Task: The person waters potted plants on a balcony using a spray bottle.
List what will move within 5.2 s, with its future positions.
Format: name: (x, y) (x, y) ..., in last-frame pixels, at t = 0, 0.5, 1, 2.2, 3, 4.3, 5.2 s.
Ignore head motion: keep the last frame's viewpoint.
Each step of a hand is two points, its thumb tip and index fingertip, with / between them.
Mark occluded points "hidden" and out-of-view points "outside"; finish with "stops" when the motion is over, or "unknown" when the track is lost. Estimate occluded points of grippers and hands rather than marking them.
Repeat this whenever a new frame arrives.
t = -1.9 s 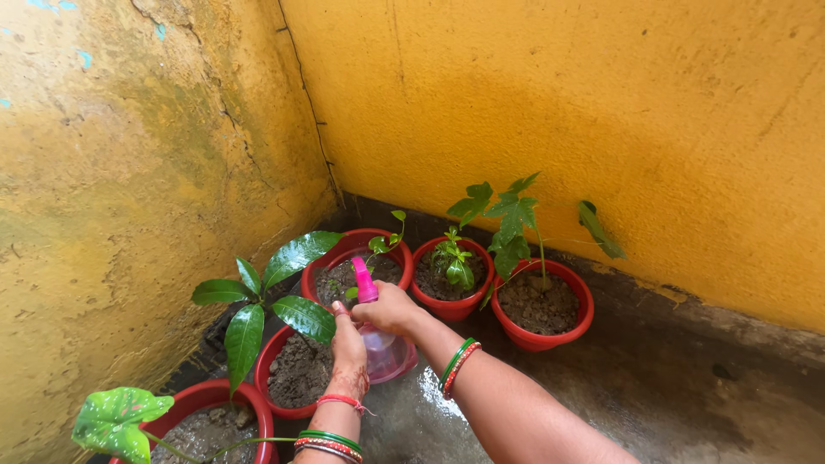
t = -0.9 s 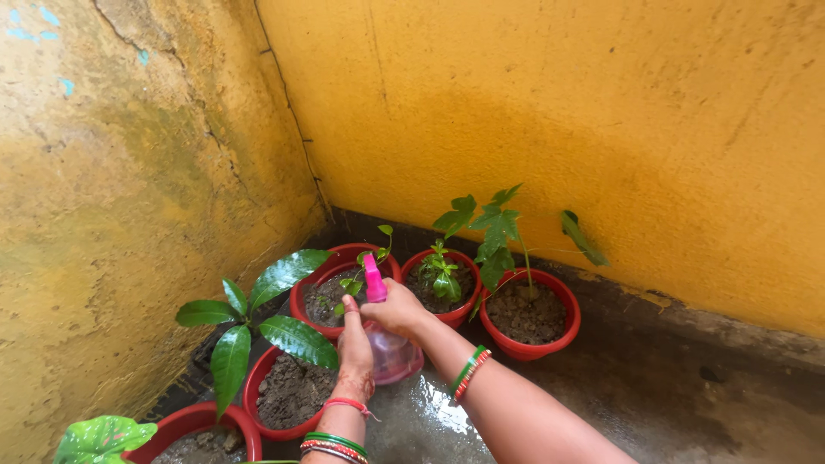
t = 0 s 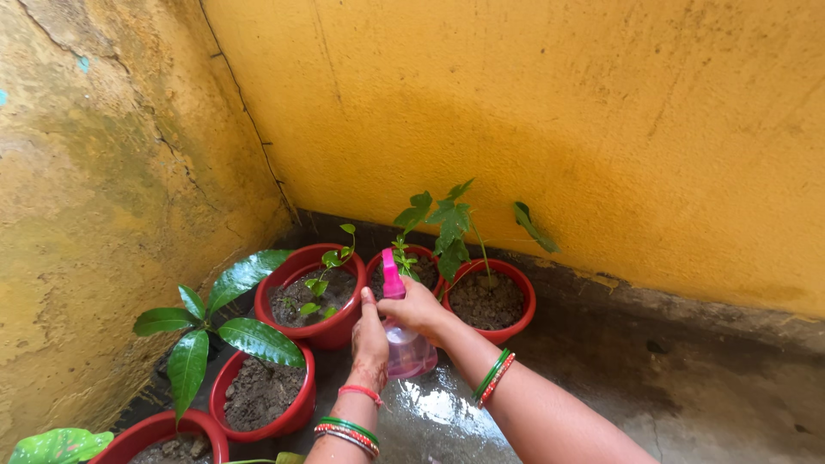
clear spray bottle with pink nozzle: (406, 335) (397, 314) (413, 304) (348, 308) (342, 308) (344, 333) (343, 289)
left hand: (362, 291)/(392, 310) (356, 269)/(376, 280) (376, 267)/(402, 278) (293, 289)/(335, 300) (289, 291)/(329, 301) (293, 319)/(331, 322) (294, 263)/(335, 273)
right hand: (375, 305)/(384, 295) (369, 284)/(376, 275) (396, 277)/(399, 270) (324, 288)/(333, 282) (312, 288)/(320, 278) (312, 316)/(319, 303) (316, 268)/(321, 259)

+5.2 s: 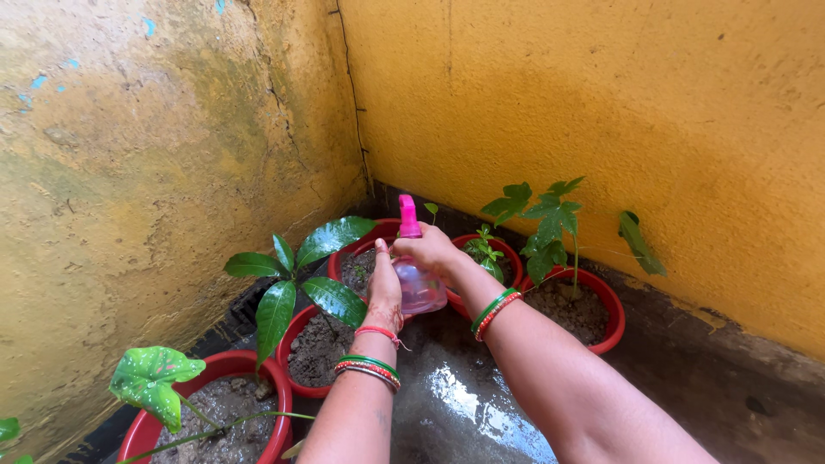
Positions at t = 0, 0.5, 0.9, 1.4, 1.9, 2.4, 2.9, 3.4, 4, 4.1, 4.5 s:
clear spray bottle with pink nozzle: (416, 273) (410, 266) (407, 274) (391, 297) (369, 329) (321, 370) (297, 403) (318, 392) (310, 392) (311, 396) (319, 400)
left hand: (376, 238)/(410, 256) (375, 229)/(397, 249) (374, 228)/(391, 255) (357, 248)/(379, 269) (325, 280)/(360, 295) (247, 326)/(303, 336) (217, 356)/(284, 362) (248, 338)/(300, 344) (243, 340)/(298, 349) (244, 347)/(298, 352) (256, 354)/(307, 352)
right hand: (395, 247)/(399, 239) (384, 240)/(391, 231) (379, 246)/(386, 238) (359, 264)/(364, 259) (334, 296)/(342, 286) (274, 356)/(281, 342) (250, 392)/(260, 364) (273, 378)/(279, 345) (262, 376)/(271, 348) (264, 376)/(273, 349) (275, 381)/(286, 354)

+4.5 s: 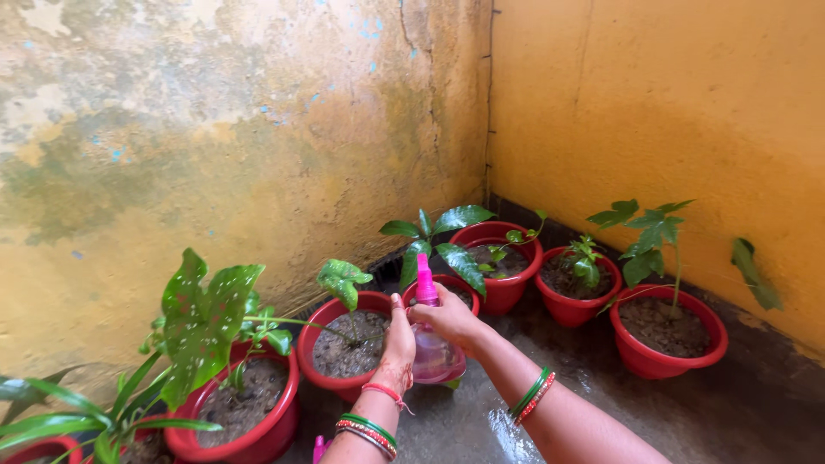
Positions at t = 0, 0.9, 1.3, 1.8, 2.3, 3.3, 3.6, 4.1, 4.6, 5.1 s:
clear spray bottle with pink nozzle: (433, 340) (463, 337) (461, 336) (459, 336) (454, 339) (434, 311) (435, 314) (438, 325) (431, 329) (425, 297)
left hand: (392, 298)/(423, 310) (424, 291)/(460, 306) (423, 291)/(456, 305) (422, 292)/(453, 305) (413, 298)/(443, 312) (406, 267)/(433, 278) (405, 270)/(434, 277) (404, 283)/(433, 291) (394, 285)/(427, 290) (391, 254)/(426, 266)
right hand: (411, 312)/(416, 299) (442, 307)/(446, 288) (443, 306)/(448, 288) (441, 306)/(448, 286) (433, 310)/(437, 296) (417, 283)/(425, 279) (416, 286)/(427, 278) (417, 297)/(424, 277) (411, 301)/(414, 283) (406, 270)/(416, 260)

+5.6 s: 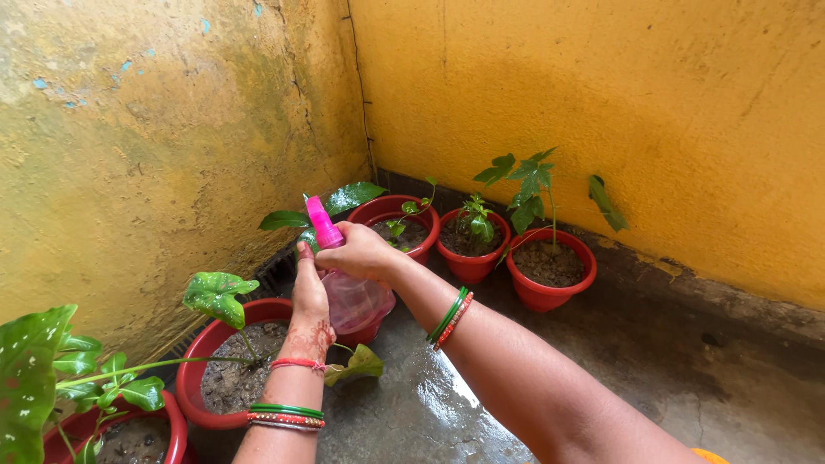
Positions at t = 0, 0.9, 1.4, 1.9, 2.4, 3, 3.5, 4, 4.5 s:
clear spray bottle with pink nozzle: (348, 285) (371, 282) (378, 286) (377, 298) (378, 316) (375, 317) (348, 327) (336, 313) (344, 297)
left hand: (299, 247)/(338, 247) (324, 243)/(362, 252) (333, 247)/(370, 252) (334, 257)/(368, 265) (336, 271)/(374, 286) (330, 275)/(367, 281) (299, 289)/(337, 290) (289, 278)/(334, 285) (293, 262)/(335, 279)
right hand: (317, 261)/(325, 244) (343, 259)/(350, 248) (350, 263)/(357, 253) (346, 271)/(356, 266) (351, 290)/(358, 278) (344, 291)/(352, 278) (314, 305)/(322, 289) (304, 287)/(315, 271) (313, 273)/(324, 259)

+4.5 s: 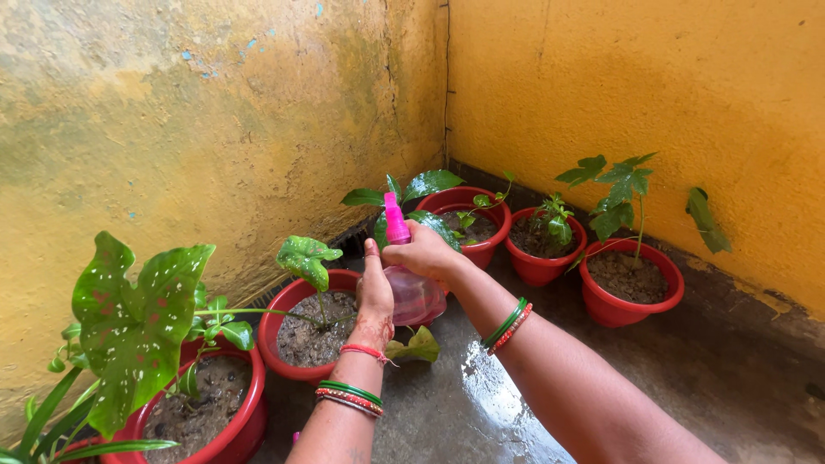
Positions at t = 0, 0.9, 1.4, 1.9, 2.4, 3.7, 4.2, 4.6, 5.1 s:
clear spray bottle with pink nozzle: (409, 281) (435, 279) (429, 285) (411, 293) (413, 298) (402, 286) (415, 286) (398, 299) (415, 307)
left hand: (366, 242)/(400, 263) (395, 240)/(424, 253) (392, 245)/(421, 257) (373, 254)/(400, 266) (377, 256)/(404, 267) (363, 247)/(393, 263) (377, 249)/(403, 256) (359, 260)/(390, 271) (378, 267)/(404, 282)
right hand: (384, 255)/(393, 242) (413, 252)/(418, 241) (407, 257)/(412, 250) (385, 265)/(392, 258) (388, 270)/(393, 267) (377, 258)/(385, 243) (391, 258)/(396, 249) (372, 271)/(382, 260) (389, 278)/(397, 267)

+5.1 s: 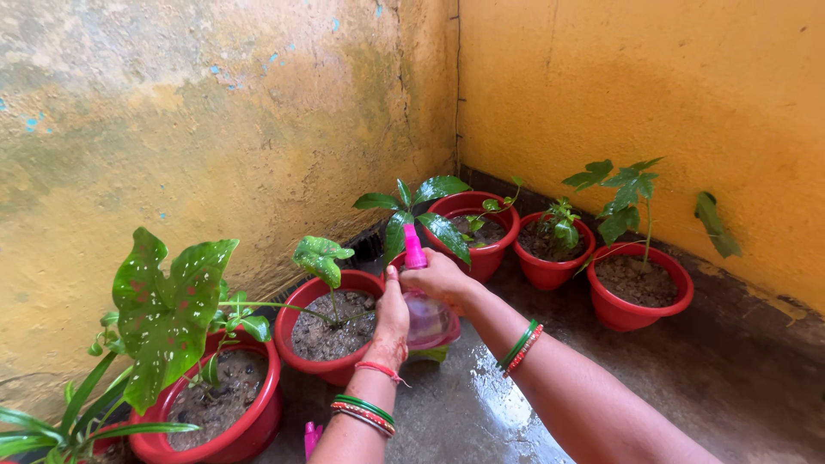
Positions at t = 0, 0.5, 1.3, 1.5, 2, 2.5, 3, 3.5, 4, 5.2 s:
clear spray bottle with pink nozzle: (424, 307) (456, 302) (415, 283) (413, 276) (421, 272) (433, 276) (433, 279) (398, 291) (320, 317) (188, 440)
left hand: (389, 268)/(414, 283) (415, 264)/(450, 283) (371, 244)/(402, 261) (368, 238)/(399, 259) (379, 234)/(411, 250) (394, 236)/(423, 246) (394, 239)/(426, 251) (356, 252)/(387, 264) (264, 282)/(306, 292) (95, 422)/(149, 407)
right hand: (399, 278)/(408, 268) (437, 275)/(441, 266) (391, 260)/(394, 246) (389, 254)/(393, 239) (399, 246)/(403, 232) (413, 248)/(417, 237) (412, 253)/(418, 240) (375, 265)/(379, 253) (283, 294)/(289, 278) (125, 434)/(135, 396)

